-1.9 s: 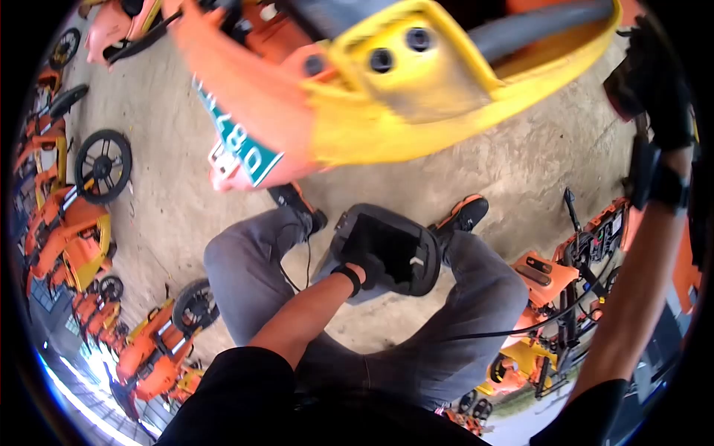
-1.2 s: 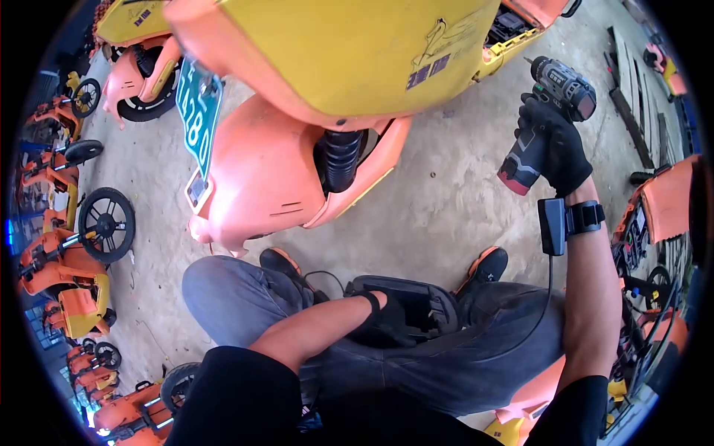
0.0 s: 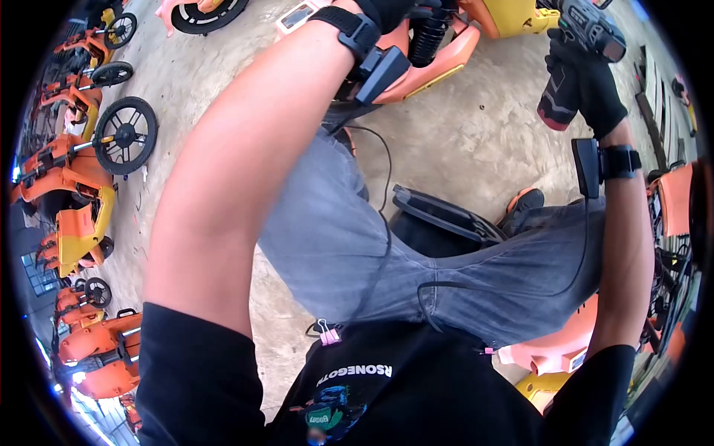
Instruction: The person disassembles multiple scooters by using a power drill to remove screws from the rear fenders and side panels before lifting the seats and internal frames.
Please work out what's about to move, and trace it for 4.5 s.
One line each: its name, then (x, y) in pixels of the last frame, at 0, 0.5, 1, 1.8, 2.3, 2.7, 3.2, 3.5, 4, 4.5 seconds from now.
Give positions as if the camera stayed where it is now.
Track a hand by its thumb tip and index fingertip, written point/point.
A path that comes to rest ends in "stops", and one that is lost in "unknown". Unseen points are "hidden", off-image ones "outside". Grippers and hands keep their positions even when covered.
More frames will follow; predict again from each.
grey cordless power drill: (577, 54) (541, 63) (507, 71) (494, 68) (492, 61) (496, 57) (502, 59) (502, 60) (504, 64) (507, 79)
left hand: outside outside outside outside outside outside outside (444, 5)/outside (465, 6)/outside outside
right hand: (558, 41)/(552, 35) (502, 71)/(506, 48) (496, 71)/(478, 65) (482, 66)/(473, 56) (494, 58)/(495, 31) (506, 53)/(503, 24) (508, 53)/(511, 35) (505, 58)/(509, 39) (508, 62)/(506, 32) (510, 73)/(506, 44)

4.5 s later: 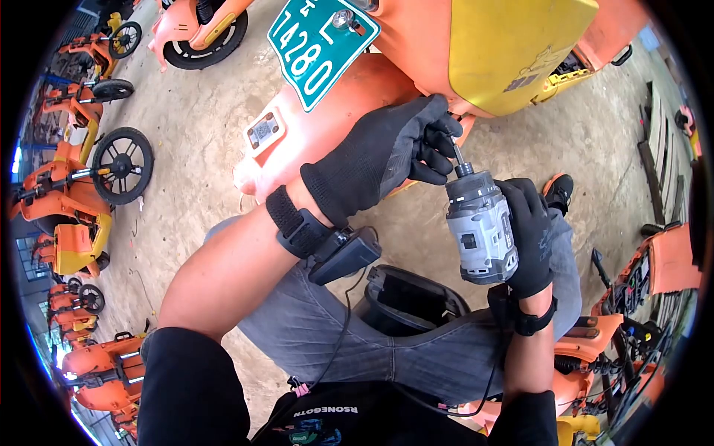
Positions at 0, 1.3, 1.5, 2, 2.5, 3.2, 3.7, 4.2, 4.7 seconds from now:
grey cordless power drill: (482, 227) (573, 205) (564, 198) (626, 197) (583, 169) (589, 181) (569, 189) (526, 189) (488, 164)
left hand: (440, 127)/(461, 121) (456, 246)/(452, 225) (492, 231)/(490, 206) (549, 281)/(536, 247) (519, 221)/(517, 164) (539, 226)/(545, 170) (638, 142)/(669, 98) (589, 13)/outside (592, 20)/outside
right hand: (488, 218)/(493, 181) (537, 207)/(546, 182) (531, 204)/(540, 177) (609, 184)/(591, 142) (578, 149)/(549, 142) (586, 172)/(571, 166) (575, 180)/(559, 175) (528, 180)/(510, 182) (493, 157)/(475, 159)

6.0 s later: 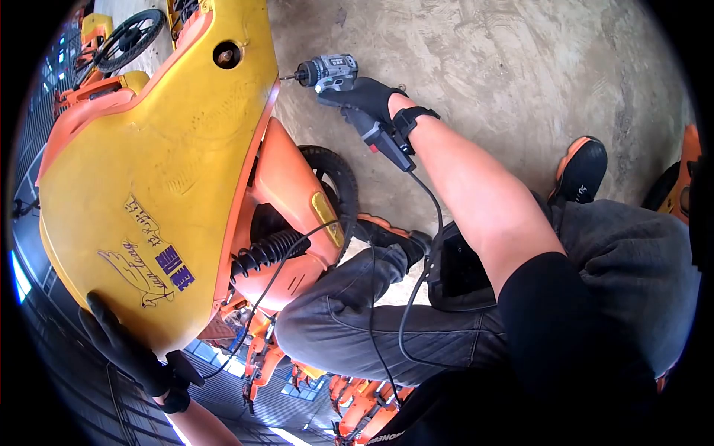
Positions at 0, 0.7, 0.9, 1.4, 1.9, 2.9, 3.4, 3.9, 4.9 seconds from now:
grey cordless power drill: (334, 83) (335, 82) (335, 81) (335, 82) (326, 81) (358, 51) (343, 49) (332, 65) (325, 76)
left hand: (109, 312)/(89, 291) (105, 310)/(85, 291) (101, 309)/(86, 291) (104, 308)/(87, 293) (108, 314)/(88, 293) (112, 308)/(87, 304) (96, 306)/(88, 309) (101, 315)/(85, 311) (102, 311)/(87, 306)
right hand: (319, 94)/(335, 103) (323, 97)/(333, 100) (323, 97)/(333, 100) (321, 96)/(335, 101) (314, 98)/(328, 104) (368, 83)/(365, 66) (337, 69)/(341, 70) (325, 83)/(329, 75) (317, 96)/(321, 90)

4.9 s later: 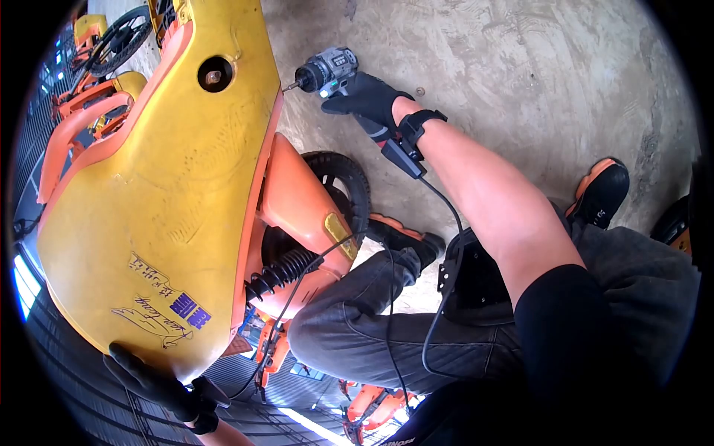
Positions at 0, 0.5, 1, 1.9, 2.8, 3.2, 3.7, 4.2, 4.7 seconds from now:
grey cordless power drill: (335, 80) (334, 81) (334, 83) (339, 89) (370, 55) (325, 20) (287, 19) (358, 47) (356, 110)
left hand: (123, 351)/(106, 341) (125, 349)/(105, 343) (126, 350)/(107, 341) (110, 339)/(113, 328) (76, 323)/(83, 317) (76, 303)/(86, 297) (69, 300)/(70, 288) (65, 302)/(54, 285) unknown
right hand: (326, 106)/(330, 95) (328, 108)/(331, 97) (329, 110)/(332, 99) (332, 117)/(340, 107) (342, 83)/(343, 78) (291, 18)/(275, 27) (253, 24)/(247, 28) (338, 68)/(335, 62) (350, 122)/(350, 124)

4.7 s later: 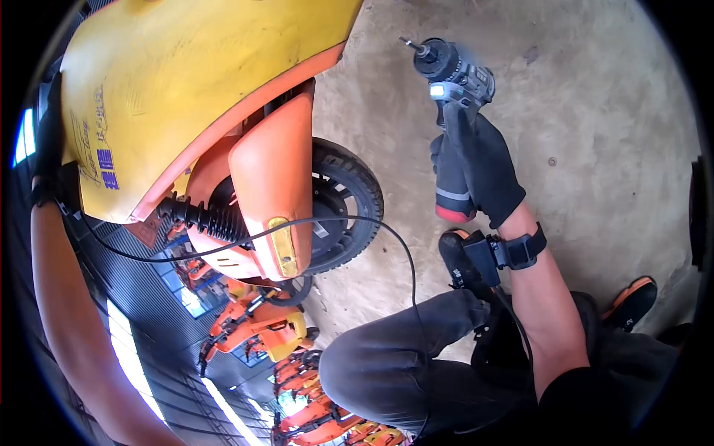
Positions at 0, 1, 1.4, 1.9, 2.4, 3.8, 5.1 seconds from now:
grey cordless power drill: (455, 103) (449, 135) (417, 128) (416, 129) (415, 129) (414, 137) (511, 119)
small metal screw: hidden hidden hidden hidden (346, 74) (348, 76) (486, 19)
right hand: (442, 109)/(439, 119) (423, 157)/(409, 134) (395, 144)/(376, 139) (390, 149)/(370, 141) (387, 152)/(375, 145) (386, 156)/(376, 155) (507, 118)/(481, 102)

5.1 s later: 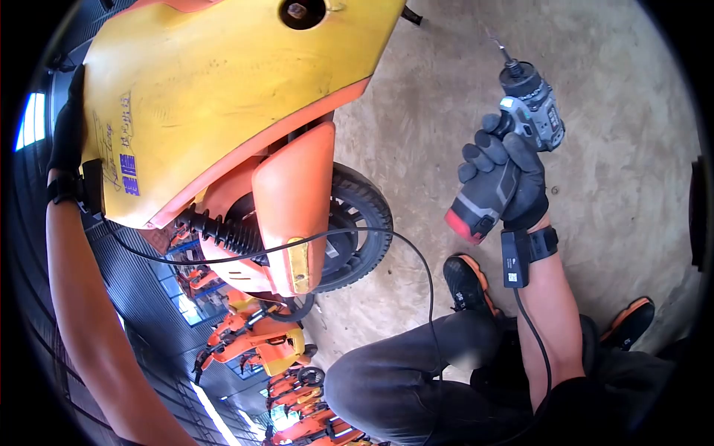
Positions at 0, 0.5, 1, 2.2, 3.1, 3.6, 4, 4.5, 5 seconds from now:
grey cordless power drill: (517, 136) (514, 105) (394, 151) (358, 210) (383, 199) (392, 194) (413, 151) (408, 159) (394, 166)
small metal screw: (494, 41) outside (348, 22) (325, 155) (309, 202) hidden hidden hidden hidden
left hand: (80, 81)/(92, 81) (77, 82)/(89, 71) (191, 87)/(184, 106) (254, 204)/(288, 194) (295, 199)/(314, 196) (447, 324)/(458, 312) (438, 259)/(439, 242) (365, 212)/(356, 200) (242, 211)/(214, 196)
right hand: (513, 136)/(488, 120) (509, 107)/(471, 84) (394, 147)/(368, 126) (358, 245)/(373, 211) (385, 233)/(389, 201) (368, 189)/(387, 166) (402, 182)/(416, 150) (399, 196)/(408, 158) (387, 202)/(394, 164)

